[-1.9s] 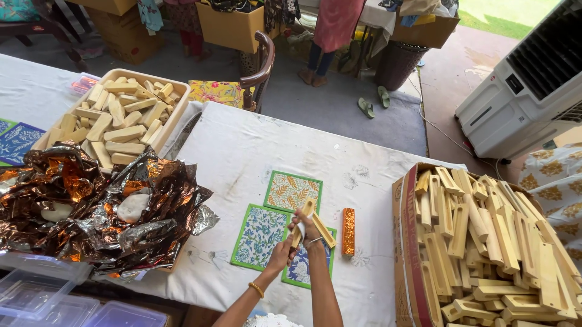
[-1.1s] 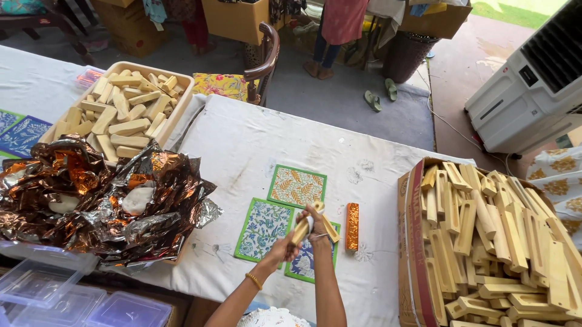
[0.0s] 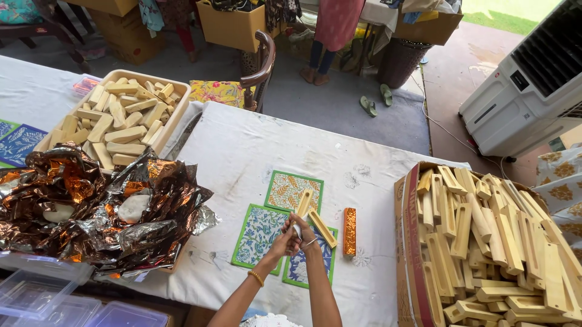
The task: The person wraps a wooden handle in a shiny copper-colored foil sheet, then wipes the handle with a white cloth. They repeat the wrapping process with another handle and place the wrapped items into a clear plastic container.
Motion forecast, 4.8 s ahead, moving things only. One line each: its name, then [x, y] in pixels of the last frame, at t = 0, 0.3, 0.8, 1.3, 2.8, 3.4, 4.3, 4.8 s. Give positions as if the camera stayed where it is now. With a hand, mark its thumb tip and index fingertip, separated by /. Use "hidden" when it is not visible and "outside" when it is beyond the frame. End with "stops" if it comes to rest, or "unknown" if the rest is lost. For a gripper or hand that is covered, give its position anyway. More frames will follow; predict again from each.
slotted wooden handle: [301, 210] [296, 239] [298, 210] [299, 226] [298, 234] [296, 247] [299, 245] [303, 217]
white cloth: [296, 231] [307, 229] [297, 229] [303, 227] [307, 226] [312, 230] [307, 234] [299, 230]
left hand: [291, 227]/[298, 242] [284, 246]/[288, 261] [289, 228]/[298, 242] [289, 235]/[297, 252] [289, 241]/[293, 256] [286, 264]/[279, 262] [294, 255]/[294, 268] [291, 233]/[299, 246]
right hand: [293, 212]/[291, 219] [306, 210]/[307, 215] [292, 210]/[291, 216] [301, 208]/[300, 214] [306, 211]/[307, 215] [305, 217]/[307, 222] [307, 216]/[307, 220] [297, 215]/[296, 217]

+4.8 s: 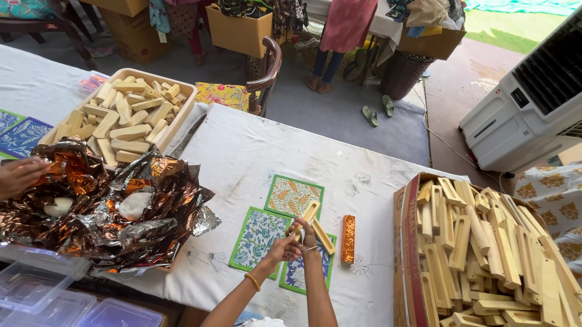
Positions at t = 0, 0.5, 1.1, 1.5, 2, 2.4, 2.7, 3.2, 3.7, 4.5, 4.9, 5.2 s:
slotted wooden handle: [306, 220] [299, 226] [297, 241] [307, 230] [283, 243] [278, 245] [281, 245] [282, 249] [277, 251] [293, 257] [291, 257] [299, 258]
white cloth: [301, 233] [297, 239] [304, 238] [310, 240] [294, 251] [290, 252] [298, 252] [295, 255] [299, 255] [313, 245] [310, 255] [321, 258]
left hand: [293, 234]/[300, 248] [286, 241]/[295, 254] [288, 249]/[294, 264] [296, 251]/[282, 229] [291, 242]/[288, 239] [281, 238]/[279, 237] [274, 235]/[274, 235] [277, 238]/[277, 238] [267, 237]/[269, 238] [293, 258]/[293, 252] [286, 256]/[288, 253] [285, 256]/[288, 260]
right hand: [299, 217]/[299, 219] [299, 221]/[297, 224] [309, 220]/[305, 226] [294, 241]/[296, 244] [290, 254]/[296, 247] [290, 253]/[295, 245] [293, 255]/[300, 248] [289, 259]/[296, 252] [284, 264]/[291, 257] [312, 240]/[319, 234] [318, 240]/[303, 248] [329, 236]/[314, 242]

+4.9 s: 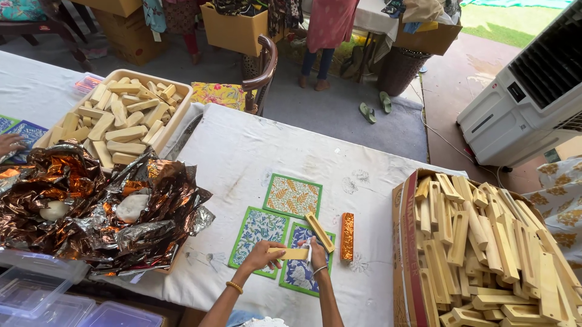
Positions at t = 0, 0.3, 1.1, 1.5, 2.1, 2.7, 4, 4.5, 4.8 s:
white cloth: [308, 251] [318, 253] [310, 260] [309, 246] [285, 253] [274, 262] [292, 242] [279, 256] [298, 235]
left hand: [284, 252]/[286, 249] [283, 253]/[287, 256] [292, 267]/[288, 247] [282, 253]/[287, 259] [270, 247]/[279, 260] [269, 251]/[274, 263] [271, 251]/[284, 255] stops
right hand: [315, 235]/[301, 244] [326, 232]/[311, 238] [323, 236]/[317, 236] [316, 242]/[319, 238] [292, 261]/[286, 247] [283, 265]/[277, 257] [287, 256]/[287, 235] [278, 268]/[273, 250] [293, 245]/[293, 228]

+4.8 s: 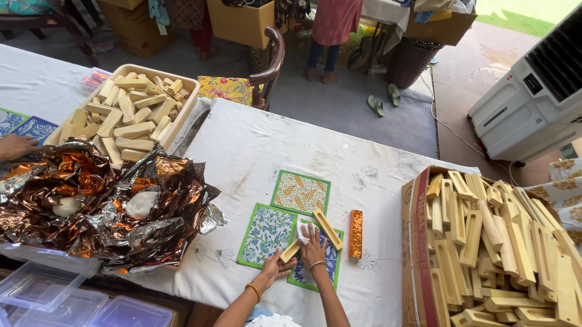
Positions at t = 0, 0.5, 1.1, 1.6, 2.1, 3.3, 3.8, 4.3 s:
white cloth: [305, 233] [299, 241] [296, 242] [313, 236] [277, 254] [304, 246] [353, 276] [355, 278]
left hand: [281, 248]/[290, 253] [283, 248]/[287, 254] [286, 256]/[284, 248] [285, 261]/[282, 246] [279, 259]/[277, 246] [283, 257]/[275, 238] [279, 250]/[277, 239] [284, 257]/[282, 250]
right hand: [300, 243]/[300, 226] [299, 254]/[293, 237] [294, 254]/[290, 236] [307, 245]/[308, 229] [278, 268]/[269, 251] [302, 259]/[296, 240] [340, 284]/[366, 269] [329, 242]/[338, 233]

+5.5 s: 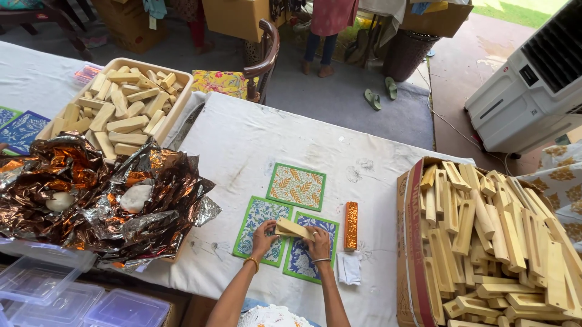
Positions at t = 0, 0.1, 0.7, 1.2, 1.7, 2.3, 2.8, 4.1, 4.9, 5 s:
slotted wooden handle: [289, 233] [292, 234] [295, 232] [295, 232] [296, 225] [282, 215] [267, 200] stops
slotted wooden handle: [294, 227] [293, 230] [295, 229] [295, 229] [298, 221] [284, 212] [272, 201] stops
copper and silver foil sheet: hidden hidden hidden hidden hidden hidden [191, 184] [199, 166] [281, 222] [284, 225]
left hand: [280, 238]/[276, 221] [279, 234]/[276, 220] [280, 236]/[280, 220] [280, 238]/[279, 222] [282, 239]/[278, 221] [238, 208]/[241, 205] [162, 194]/[147, 189] [156, 196]/[142, 183] [258, 223]/[254, 221] [258, 232]/[257, 228]
right hand: [304, 237]/[306, 225] [305, 239]/[305, 226] [311, 238]/[307, 224] [312, 239]/[306, 225] [309, 234]/[311, 223] [296, 227]/[305, 215] [208, 186]/[202, 172] [217, 184]/[215, 181] [291, 242]/[291, 225] [291, 239]/[295, 220]

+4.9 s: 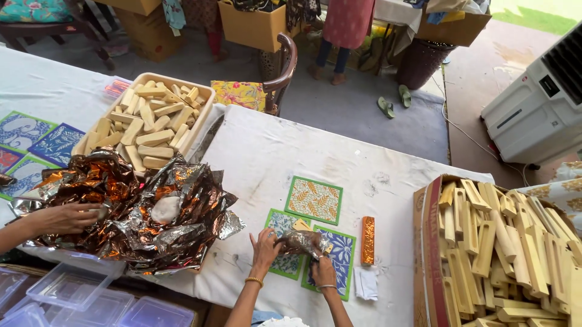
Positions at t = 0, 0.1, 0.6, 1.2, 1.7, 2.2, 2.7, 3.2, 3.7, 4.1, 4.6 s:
slotted wooden handle: [301, 228] [301, 228] [301, 228] hidden hidden [322, 240] [320, 241] [329, 237] [323, 233] [321, 232] [326, 238]
slotted wooden handle: [303, 225] [303, 225] [303, 225] [303, 225] [313, 232] [323, 238] [321, 238] [331, 235] [323, 230] [322, 228] [326, 234]
copper and silver foil sheet: [305, 243] [308, 247] [303, 247] [295, 237] [287, 249] [276, 247] [275, 248] [281, 251] [308, 263] [309, 267] [310, 274]
left hand: [282, 244]/[277, 242] [282, 254]/[281, 250] [287, 255]/[291, 241] [290, 259]/[291, 258] [299, 262]/[298, 241] [291, 255]/[279, 232] [291, 257]/[279, 234] [298, 261]/[288, 237] [329, 278]/[316, 249] [327, 275]/[316, 253] [312, 231]/[312, 224]
right hand: [313, 263]/[314, 246] [315, 260]/[319, 241] [313, 248]/[318, 239] [314, 248]/[320, 234] [313, 245]/[325, 230] [326, 254]/[332, 244] [322, 254]/[329, 247] [327, 253]/[337, 247] [331, 241]/[332, 234] [326, 240]/[330, 233] [319, 239]/[324, 232]

